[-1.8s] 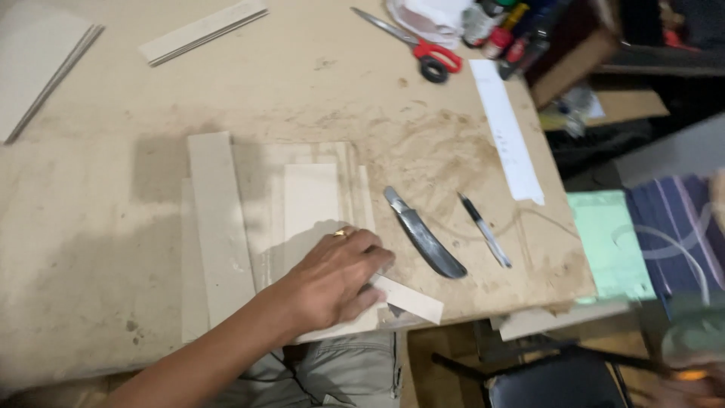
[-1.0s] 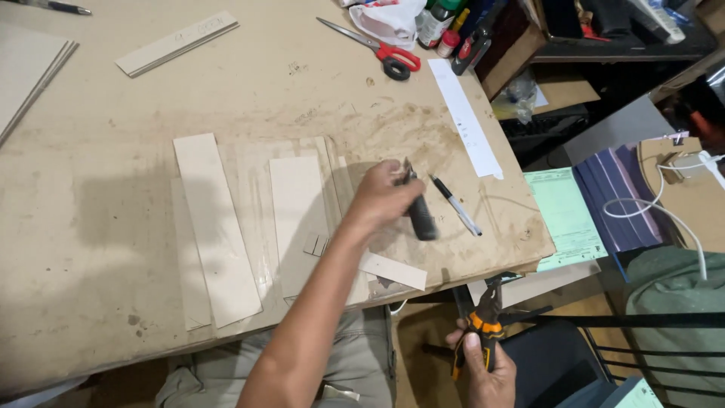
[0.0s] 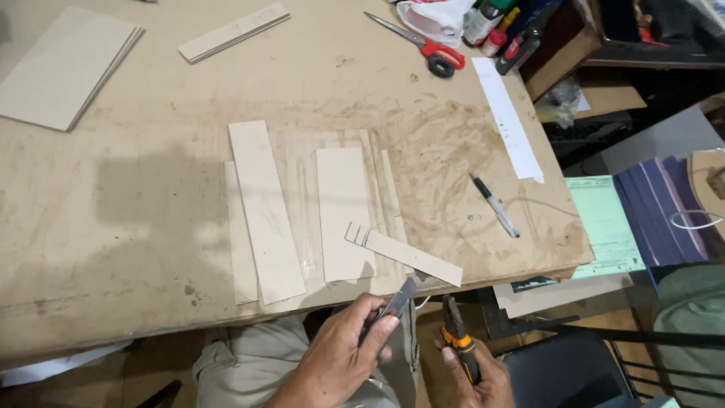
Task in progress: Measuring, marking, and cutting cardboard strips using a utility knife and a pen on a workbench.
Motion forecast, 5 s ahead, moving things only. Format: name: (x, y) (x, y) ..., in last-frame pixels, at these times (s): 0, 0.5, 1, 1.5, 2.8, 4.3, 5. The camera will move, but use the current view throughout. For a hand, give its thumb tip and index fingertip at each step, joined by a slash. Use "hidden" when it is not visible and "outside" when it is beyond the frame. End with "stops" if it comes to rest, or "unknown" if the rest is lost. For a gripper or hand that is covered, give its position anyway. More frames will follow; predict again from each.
grey utility knife: (389, 315) (378, 322) (375, 328) (376, 329) (367, 348) (331, 316) (286, 322)
orange and black pliers: (459, 340) (450, 338) (445, 332) (443, 335) (451, 353) (525, 172) (501, 92)
left hand: (393, 320)/(390, 322) (382, 330)/(389, 315) (376, 340)/(391, 306) (375, 340)/(395, 301) (365, 368)/(378, 347) (338, 296)/(347, 279) (284, 310)/(297, 294)
right hand: (446, 349)/(445, 334) (440, 347)/(438, 336) (439, 346)/(435, 326) (446, 351)/(436, 321) (449, 339)/(440, 346) (509, 173)/(529, 179) (482, 92)/(510, 98)

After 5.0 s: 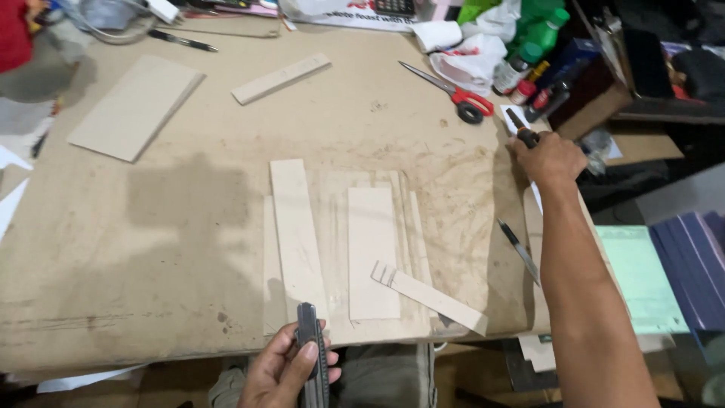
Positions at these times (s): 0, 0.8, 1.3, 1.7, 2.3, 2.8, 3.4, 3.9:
grey utility knife: (312, 357) (388, 311) (525, 335) (497, 272) (503, 261) stops
orange and black pliers: (530, 139) (511, 139) stops
narrow cardboard strip with black marks: (429, 297) (429, 297) (429, 297) (429, 297) (444, 290) (444, 305) (443, 295) (444, 295)
long plain cardboard strip: (297, 240) (297, 240) (297, 240) (297, 240) (298, 244) (300, 242) (300, 239) (344, 246)
left hand: (311, 344)/(322, 328) (383, 308)/(383, 281) (311, 315)/(312, 282) (328, 316)/(334, 293) (335, 336)/(304, 282) (336, 313)/(294, 274) (313, 293)/(285, 260) (331, 292)/(314, 254)
right hand: (511, 140)/(539, 146) (387, 336)/(394, 284) (489, 322)/(492, 310) (470, 271)/(492, 250) (436, 301)/(425, 269) (423, 319)/(414, 286) (415, 307)/(405, 289) (419, 307)/(405, 287)

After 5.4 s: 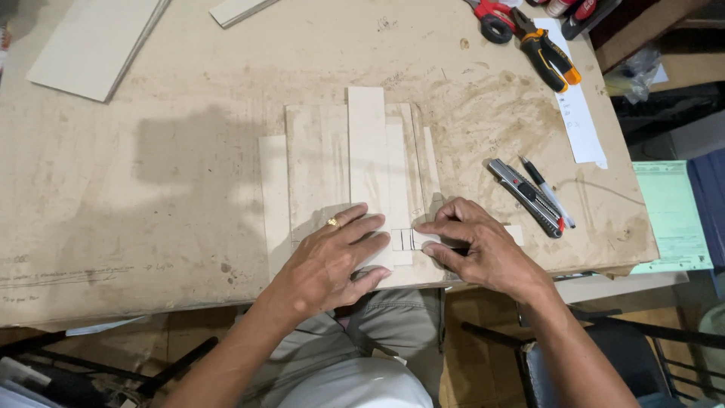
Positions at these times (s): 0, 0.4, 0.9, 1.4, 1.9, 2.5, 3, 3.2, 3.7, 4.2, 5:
narrow cardboard strip with black marks: (457, 237) (456, 237) (456, 238) (456, 239) (456, 238) (456, 238) (463, 150) (449, 136) stops
left hand: (384, 271)/(390, 240) (385, 274)/(389, 241) (386, 271)/(389, 241) (386, 272)/(390, 242) (386, 271)/(390, 242) (373, 250)/(380, 239) (378, 249)/(391, 165) (378, 246)/(391, 163) (379, 252)/(394, 176) stops
right hand: (428, 251)/(413, 231) (428, 250)/(412, 230) (429, 251)/(415, 231) (428, 249)/(414, 231) (428, 249)/(415, 231) (429, 250)/(414, 232) (432, 154)/(423, 142) (420, 141)/(411, 128) (417, 139)/(408, 124) stops

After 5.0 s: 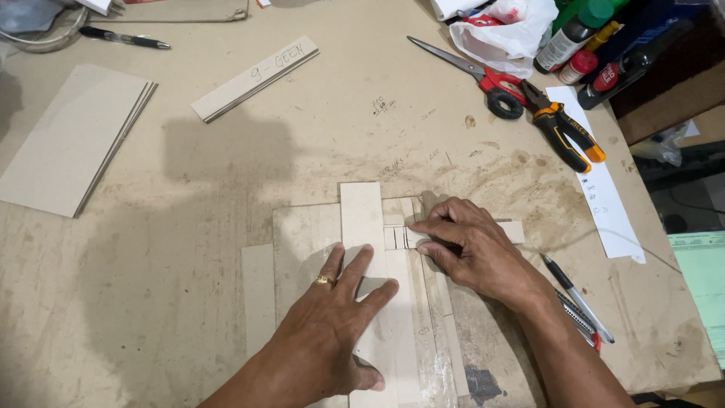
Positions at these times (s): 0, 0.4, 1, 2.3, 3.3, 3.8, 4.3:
narrow cardboard strip with black marks: (453, 235) (454, 235) (453, 235) (479, 382) (480, 388) stops
long plain cardboard strip: (367, 290) (367, 290) (367, 290) (369, 295) (372, 311) stops
left hand: (378, 389)/(393, 285) (378, 388)/(393, 284) (379, 387)/(394, 284) (379, 391)/(383, 269) (399, 380)/(396, 297) stops
right hand: (420, 249)/(408, 225) (419, 248)/(409, 227) (419, 249)/(408, 226) (444, 397)/(428, 369) (440, 404)/(430, 379) stops

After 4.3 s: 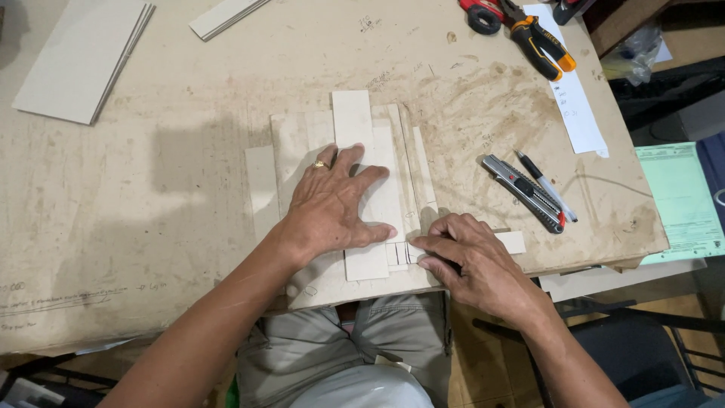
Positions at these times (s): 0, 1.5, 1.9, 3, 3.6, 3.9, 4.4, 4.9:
narrow cardboard strip with black marks: (455, 248) (456, 248) (476, 179) (437, 129) stops
left hand: (388, 236)/(383, 177) (377, 259)/(386, 175) (385, 258)/(373, 154) (384, 260)/(373, 154) (387, 255)/(384, 162) (387, 257)/(384, 162) (387, 253)/(385, 163) (389, 259)/(385, 164)
right hand: (421, 264)/(412, 248) (420, 263)/(410, 246) (438, 185)/(431, 171) (405, 143)/(397, 129) stops

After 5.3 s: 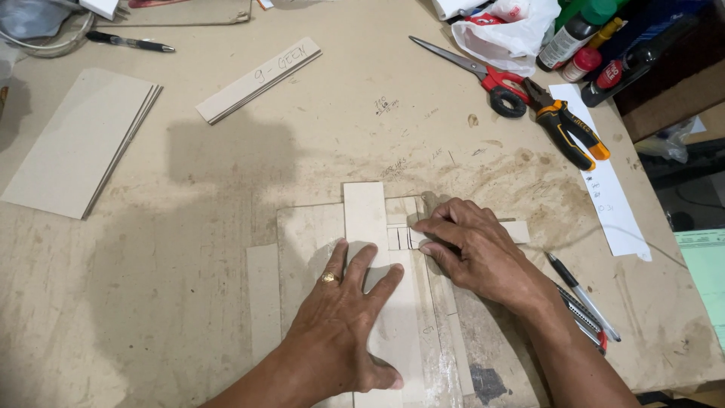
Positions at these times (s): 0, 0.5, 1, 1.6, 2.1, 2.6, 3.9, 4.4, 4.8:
grey utility knife: (579, 316) (579, 316) (579, 316) (579, 316) (579, 316) (579, 316) (579, 316) (558, 310) (541, 311)
narrow cardboard strip with black marks: (458, 236) (459, 236) (459, 236) (457, 231) (495, 372) (483, 374) (498, 343) (511, 239) (511, 239)
left hand: (401, 391)/(397, 267) (402, 394)/(396, 263) (403, 391)/(389, 259) (397, 397)/(388, 263) (397, 393)/(389, 263) (400, 395)/(390, 267) (383, 399)/(387, 276) (378, 389)/(378, 273) (368, 399)/(373, 275)
right hand: (423, 248)/(412, 228) (422, 250)/(413, 230) (423, 250)/(413, 229) (423, 251)/(412, 227) (457, 402)/(443, 369) (442, 403)/(428, 372) (466, 367)/(463, 344) (546, 300)/(545, 280) (534, 320)/(540, 288)

